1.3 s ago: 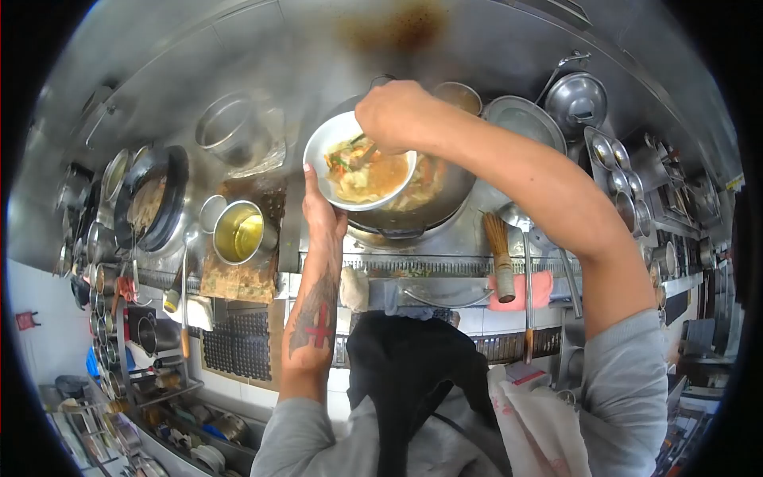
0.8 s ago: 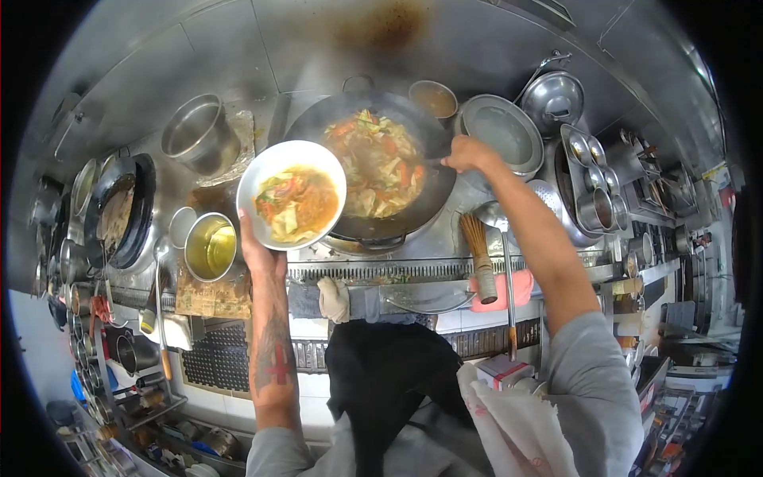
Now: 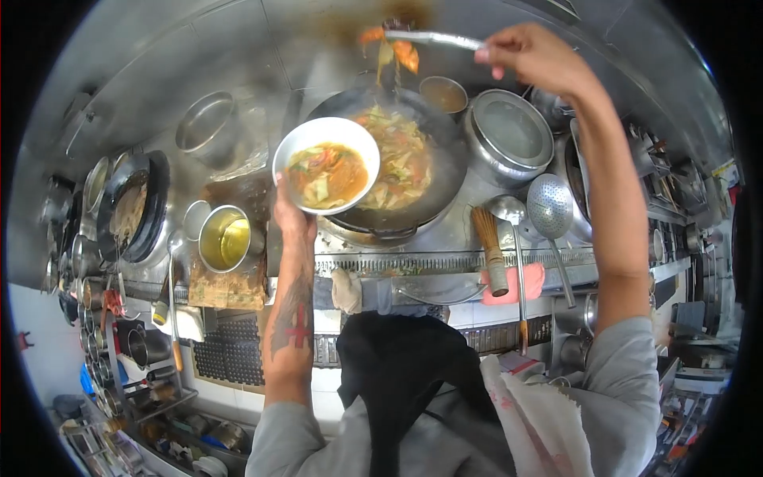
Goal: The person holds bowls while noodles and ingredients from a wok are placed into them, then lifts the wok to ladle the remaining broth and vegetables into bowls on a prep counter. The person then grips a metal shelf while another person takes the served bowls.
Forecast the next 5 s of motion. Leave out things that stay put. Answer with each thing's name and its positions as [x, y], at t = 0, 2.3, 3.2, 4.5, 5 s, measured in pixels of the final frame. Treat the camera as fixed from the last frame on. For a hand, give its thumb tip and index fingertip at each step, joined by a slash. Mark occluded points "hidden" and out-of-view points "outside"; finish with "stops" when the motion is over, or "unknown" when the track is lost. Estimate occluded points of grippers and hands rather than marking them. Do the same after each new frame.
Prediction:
white bowl: [327, 166] [341, 154] [297, 236] [284, 187] [315, 173]
metal tongs: [435, 38] hidden [427, 152] outside outside
left hand: [278, 176]/[295, 168] [283, 164]/[304, 162] [247, 254]/[266, 239] [235, 205]/[256, 191] unknown
right hand: [479, 57]/[486, 61] outside [448, 149]/[452, 148] outside/[450, 9] unknown

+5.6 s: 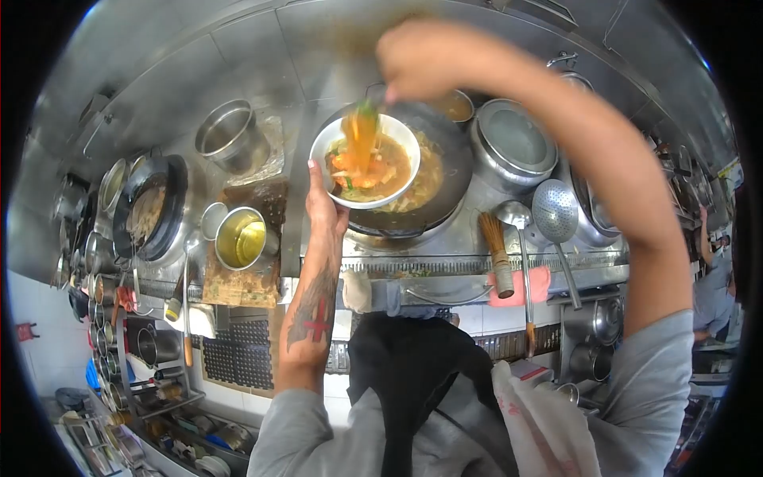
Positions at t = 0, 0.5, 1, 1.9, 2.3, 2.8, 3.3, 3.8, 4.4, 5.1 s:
white bowl: [365, 161] [369, 185] [312, 294] outside outside outside outside outside hidden hidden
white bowl: hidden hidden outside outside outside outside outside outside [250, 346] [258, 262]
metal tongs: [379, 101] [376, 166] [363, 245] outside outside outside outside [386, 174] [396, 168] [363, 154]
left hand: [309, 164]/[331, 162] [312, 191]/[334, 185] [270, 314]/[286, 290] outside outside outside outside outside [242, 387]/[242, 366] [239, 298]/[234, 277]
right hand: [393, 86]/[403, 74] [404, 161]/[415, 146] [397, 252]/[385, 225] outside outside outside outside [408, 202]/[416, 178] [412, 165]/[414, 165] [379, 152]/[383, 150]

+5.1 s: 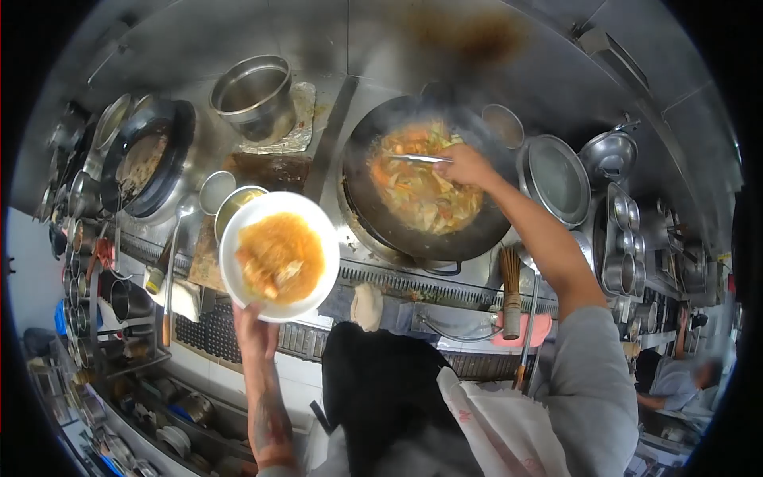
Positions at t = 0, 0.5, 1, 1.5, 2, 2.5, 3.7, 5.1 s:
white bowl: [279, 256] [369, 186] [341, 200] [331, 190] [410, 148] [337, 203] [410, 169] [330, 194]
metal tongs: [420, 159] [465, 86] [464, 132] [455, 110] [459, 132] [464, 159] [473, 148] [493, 108]
left hand: [257, 304]/[248, 271] [339, 225]/[336, 203] [312, 239]/[310, 218] [303, 224]/[299, 203] [383, 178]/[378, 163] [310, 249]/[306, 229] [377, 205]/[378, 186] [300, 232]/[298, 212]
right hand: [439, 163]/[442, 161] [511, 122]/[509, 117] [483, 132]/[481, 130] [480, 119]/[484, 121] [635, 69]/[627, 66] [485, 174]/[492, 159] [505, 157]/[508, 146] [513, 125]/[507, 124]

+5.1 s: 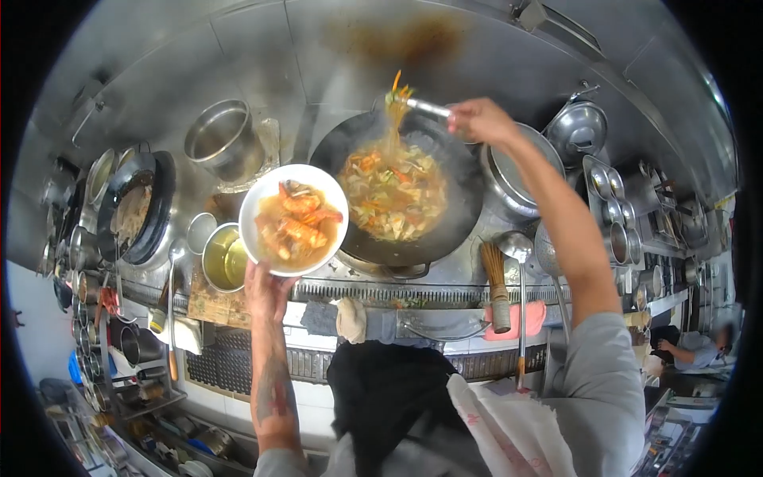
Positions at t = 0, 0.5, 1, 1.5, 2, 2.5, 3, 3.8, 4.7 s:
white bowl: [293, 219] [356, 163] [293, 340] [288, 404] outside outside outside stops
metal tongs: [427, 107] [455, 6] [254, 184] [189, 297] [239, 378] outside outside outside [201, 448]
left hand: [266, 257]/[264, 240] [324, 200]/[323, 183] [288, 400]/[265, 377] [289, 443]/[282, 424] outside outside outside outside outside
right hand: [449, 118]/[445, 119] [505, 36]/[500, 33] [302, 352]/[265, 324] [220, 304]/[211, 285] [257, 368]/[244, 359] outside outside outside [207, 448]/[205, 438]

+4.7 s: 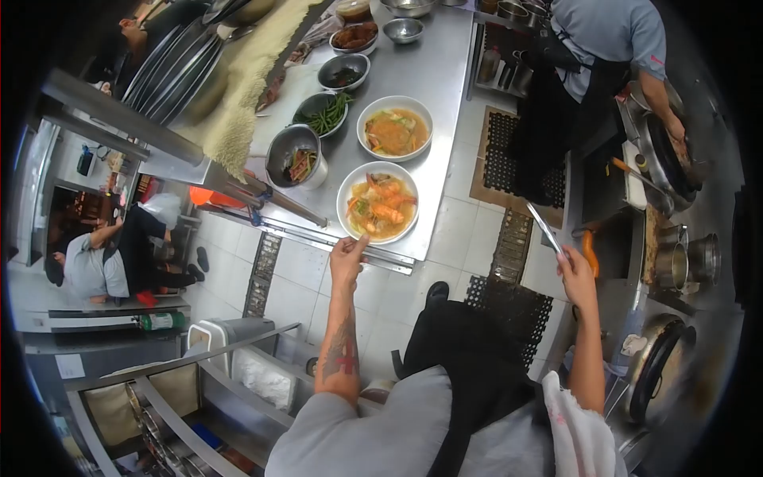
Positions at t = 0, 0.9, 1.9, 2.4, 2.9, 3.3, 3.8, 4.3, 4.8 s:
metal tongs: [546, 230] [640, 304] hidden hidden hidden hidden hidden hidden hidden
large black wok: [665, 372] [665, 372] [665, 372] [665, 372] [665, 372] [666, 375] [667, 374] [665, 374] [657, 385]
metal ladle with wooden handle: hidden hidden [659, 430] [615, 457] [644, 459] [679, 411] [657, 435] [636, 469] [654, 464]
small off-white cloth: [633, 343] [633, 343] [633, 343] [633, 343] [643, 362] [655, 380] [655, 379] [642, 396] [611, 436]
left hand: [363, 241]/[351, 237] [338, 226]/[334, 227] [670, 301]/[671, 295] [667, 331]/[664, 316] [656, 366]/[650, 371] [667, 380]/[662, 388] [667, 381]/[663, 386] [650, 405]/[648, 406] [623, 443]/[621, 443]
right hand: [560, 255]/[561, 249] [642, 323]/[639, 317] [674, 316]/[671, 315] [575, 461]/[574, 465] [612, 461]/[610, 460] [655, 433]/[662, 429] [616, 436]/[615, 437] [604, 475]/[607, 474] outside

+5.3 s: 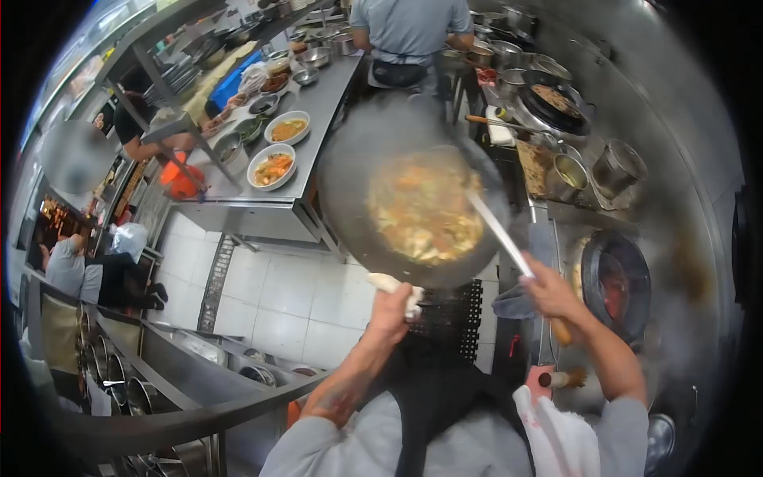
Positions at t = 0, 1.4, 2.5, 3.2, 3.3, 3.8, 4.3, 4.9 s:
large black wok: [414, 194] [240, 209] [224, 172] [232, 170] [232, 168] [226, 169] [231, 172] [235, 196]
metal ladle with wooden handle: [498, 233] [279, 43] [316, 49] [313, 51] [313, 54] [316, 55] [308, 38] [275, 89]
small off-white cloth: [399, 293] [294, 223] [273, 183] [279, 174] [280, 172] [281, 165] [278, 166] [266, 182]
left hand: [410, 285]/[412, 279] [281, 224]/[286, 220] [261, 186]/[267, 184] [267, 177]/[273, 177] [268, 175]/[274, 175] [269, 170]/[275, 170] [267, 173]/[275, 171] [263, 187]/[267, 185]
right hand: [526, 282]/[521, 259] [321, 65]/[313, 76] [356, 101]/[344, 106] [355, 104]/[344, 111] [354, 107]/[342, 115] [350, 112]/[339, 115] [346, 89]/[336, 97] [345, 124]/[327, 118]

